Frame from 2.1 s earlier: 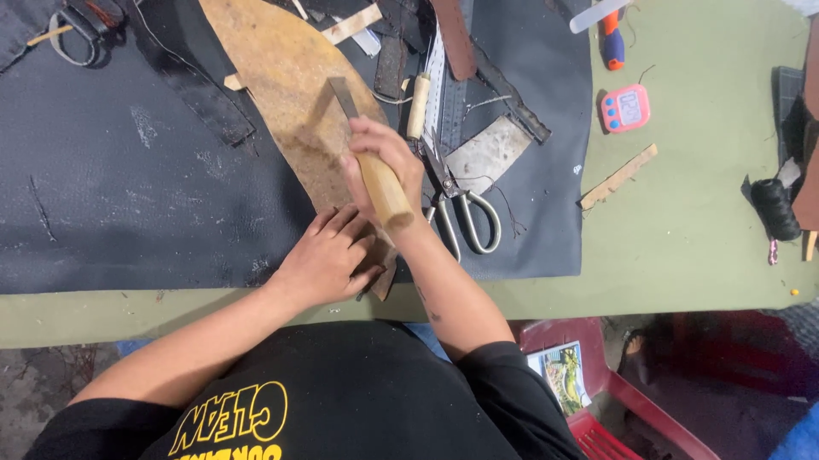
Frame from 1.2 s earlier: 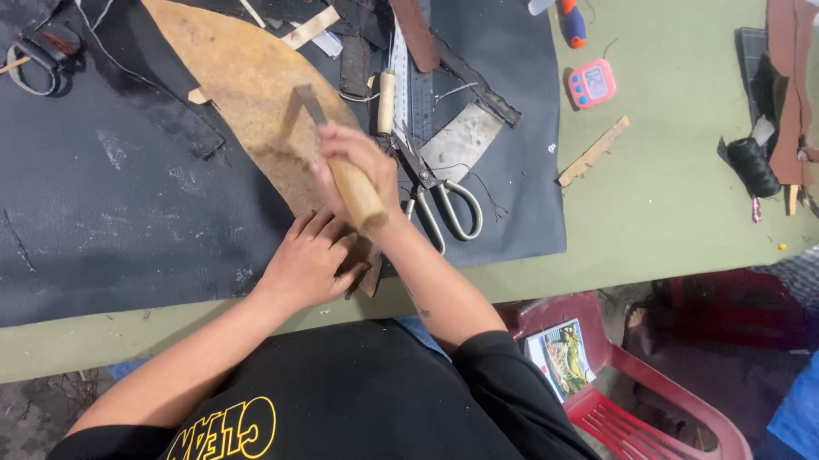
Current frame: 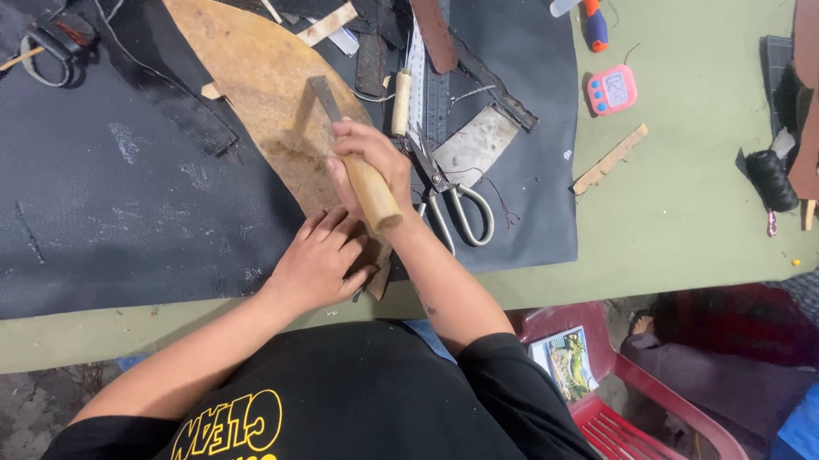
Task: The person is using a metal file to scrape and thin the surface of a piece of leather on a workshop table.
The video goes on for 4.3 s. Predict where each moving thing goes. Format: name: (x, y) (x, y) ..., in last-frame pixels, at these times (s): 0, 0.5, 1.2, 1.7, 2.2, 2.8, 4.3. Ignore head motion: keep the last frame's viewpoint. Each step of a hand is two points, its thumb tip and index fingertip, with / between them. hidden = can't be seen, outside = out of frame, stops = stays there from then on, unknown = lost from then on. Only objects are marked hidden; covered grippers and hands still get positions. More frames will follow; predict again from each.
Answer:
wooden-handled metal file: (356, 160) (357, 191) (354, 200) (347, 186) (357, 160) (371, 218) (390, 272)
tan leaf-shaped leather piece: (284, 111) (289, 112) (291, 110) (294, 114) (289, 108) (291, 112) (305, 122)
left hand: (375, 264)/(369, 234) (372, 269)/(363, 240) (368, 268)/(359, 242) (374, 269)/(363, 233) (374, 263)/(366, 235) (372, 268)/(363, 240) (366, 277)/(365, 257)
right hand: (330, 163)/(334, 152) (329, 202)/(337, 191) (324, 211)/(333, 202) (321, 196)/(326, 183) (332, 166)/(336, 155) (343, 227)/(349, 215) (363, 283)/(366, 272)

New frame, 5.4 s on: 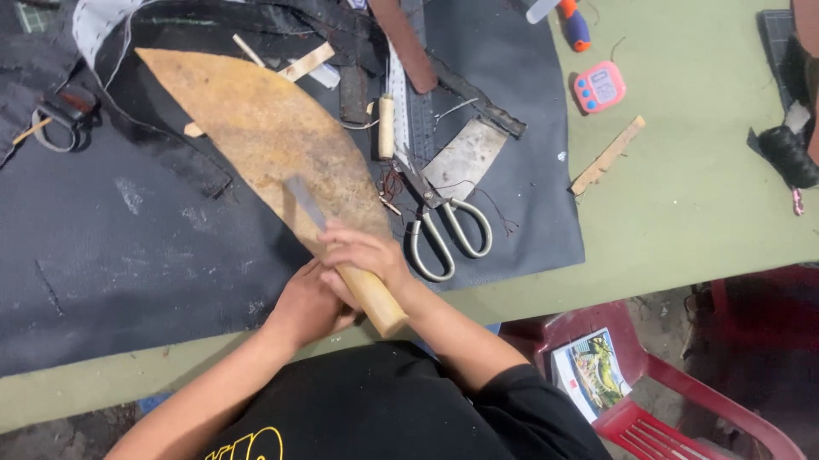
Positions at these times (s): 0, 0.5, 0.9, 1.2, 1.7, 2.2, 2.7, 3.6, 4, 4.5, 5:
wooden-handled metal file: (346, 259) (340, 260) (382, 303) (351, 289) (352, 306) (378, 349) (367, 351) (366, 338) (341, 300) (330, 292) (342, 289)
tan leaf-shaped leather piece: (279, 149) (287, 151) (294, 159) (294, 157) (294, 160) (293, 164) (303, 159) stops
left hand: (359, 303)/(350, 275) (359, 305)/(354, 277) (364, 299)/(365, 271) (362, 299)/(356, 271) (362, 295)/(359, 275) (382, 314)/(379, 263) (365, 323)/(365, 283) (367, 327)/(348, 286) (366, 332)/(351, 273) (365, 330)/(352, 274) (367, 325)/(354, 272)
right hand: (320, 276)/(322, 265) (317, 280)/(318, 267) (358, 317)/(360, 305) (319, 304)/(324, 291) (325, 330)/(329, 303) (368, 381)/(370, 335) (358, 383)/(359, 353) (355, 375)/(360, 367) (326, 329)/(329, 324) (311, 316)/(318, 312) (321, 314)/(329, 310)

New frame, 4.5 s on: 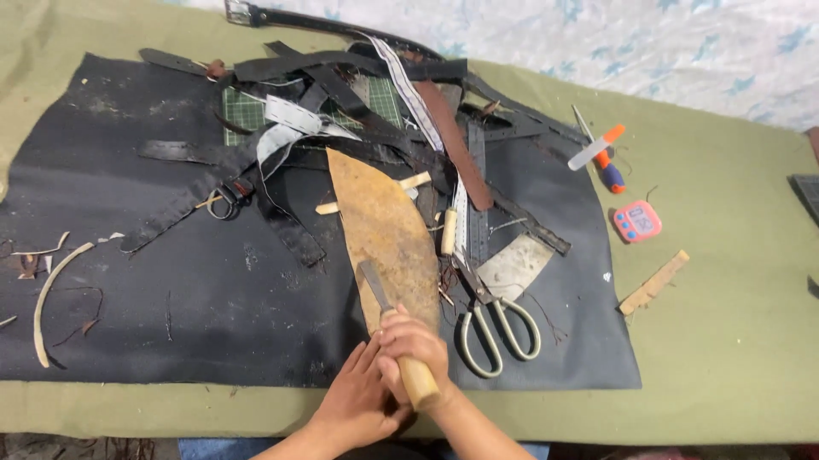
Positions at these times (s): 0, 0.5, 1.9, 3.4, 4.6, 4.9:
wooden-handled metal file: (398, 340) (408, 339) (438, 384) (442, 365) (439, 347) (421, 327)
left hand: (412, 404)/(408, 346) (414, 403)/(409, 347) (411, 407)/(410, 359) (424, 392)/(402, 358) (415, 384)/(410, 364) (412, 376)/(407, 363)
right hand: (380, 358)/(384, 358) (388, 357)/(394, 357) (419, 411)/(424, 408) (427, 387)/(430, 383) (422, 376)/(430, 372) (401, 354)/(409, 349)

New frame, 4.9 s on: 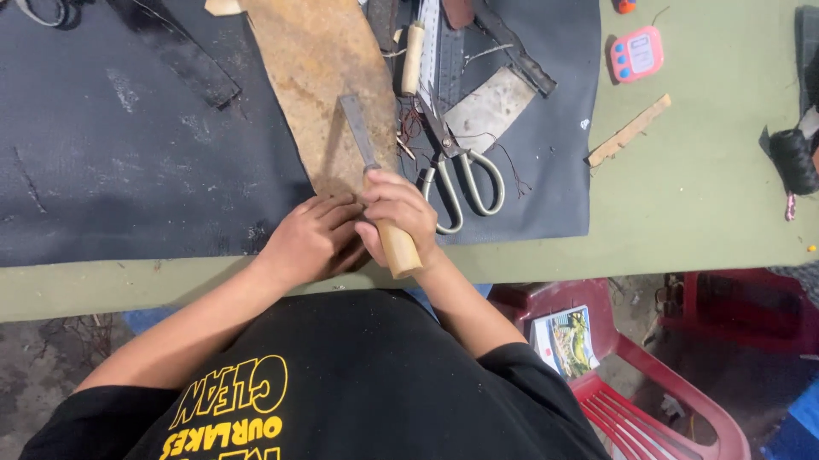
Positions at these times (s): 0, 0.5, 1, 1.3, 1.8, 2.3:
wooden-handled metal file: (379, 190) (387, 224) (390, 241) (361, 199) (374, 228) (382, 245)
right hand: (354, 224)/(365, 216) (371, 260)/(378, 246) (373, 275)/(378, 263) (345, 230)/(352, 217) (357, 261)/(360, 250) (368, 284)/(373, 272)

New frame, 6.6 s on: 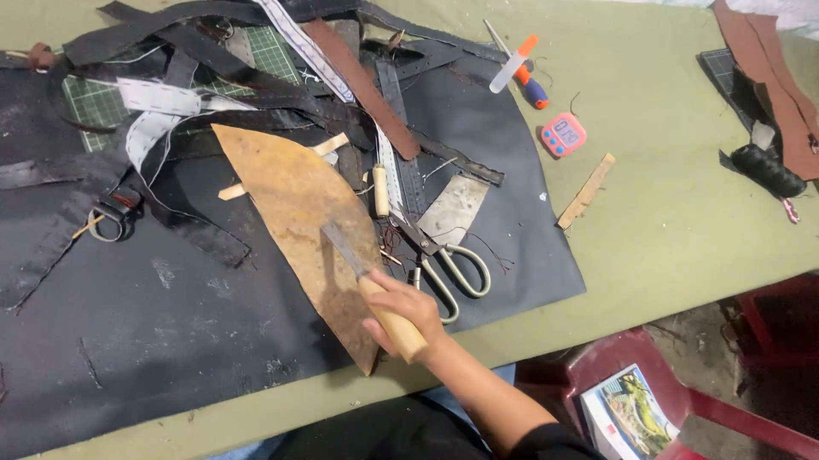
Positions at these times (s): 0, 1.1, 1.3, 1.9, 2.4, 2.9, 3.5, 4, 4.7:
wooden-handled metal file: (375, 291) (392, 281) (383, 264) (388, 266) (390, 283) (396, 287) (400, 319) (384, 330) (380, 330)
tan leaf-shaped leather piece: (312, 227) (301, 205) (298, 208) (301, 208) (301, 203) (299, 203) (299, 204) (303, 207) (304, 209)
left hand: outside/(241, 443) (364, 334)/(355, 300) (362, 334)/(354, 299) (361, 334)/(353, 299) (373, 350)/(353, 297) (372, 350)/(352, 297) (371, 346)/(349, 302) (363, 340)/(349, 313) (357, 340)/(348, 319)
right hand: (364, 324)/(365, 301) (386, 302)/(388, 283) (370, 285)/(374, 265) (379, 285)/(383, 267) (380, 300)/(383, 284) (384, 307)/(387, 291) (394, 340)/(396, 325) (368, 353)/(373, 338) (367, 354)/(372, 339)

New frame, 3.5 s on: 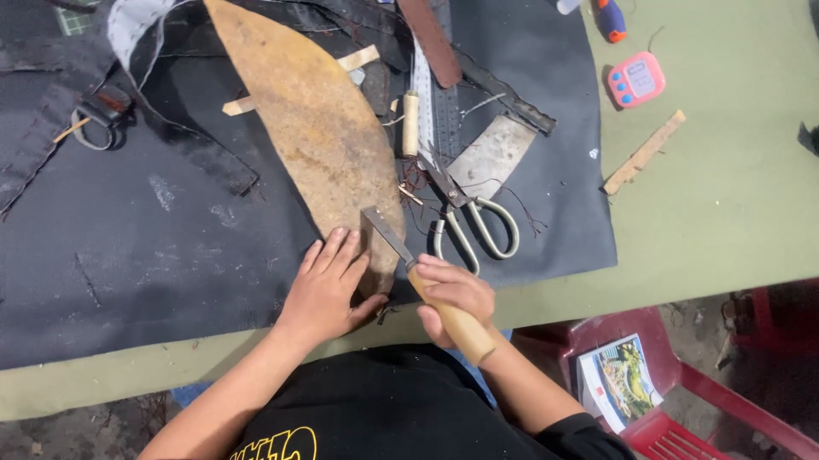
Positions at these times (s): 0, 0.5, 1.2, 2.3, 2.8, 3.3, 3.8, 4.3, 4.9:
wooden-handled metal file: (427, 286) (410, 299) (406, 297) (398, 294) (370, 283) (397, 316) (399, 310) (372, 265) (370, 269)
tan leaf-shaped leather piece: (322, 135) (326, 140) (328, 143) (325, 144) (326, 164) stops
left hand: (387, 301)/(368, 252) (379, 294)/(367, 264) (373, 294)/(366, 271) (369, 296)/(369, 288) unknown
right hand: (418, 309)/(422, 292) (391, 322)/(397, 305) (390, 322)/(395, 306) (379, 317)/(383, 296) (352, 307)/(360, 293) (375, 336)/(380, 322) (375, 322)/(382, 311) (353, 280)/(358, 274) (352, 283)/(354, 273)

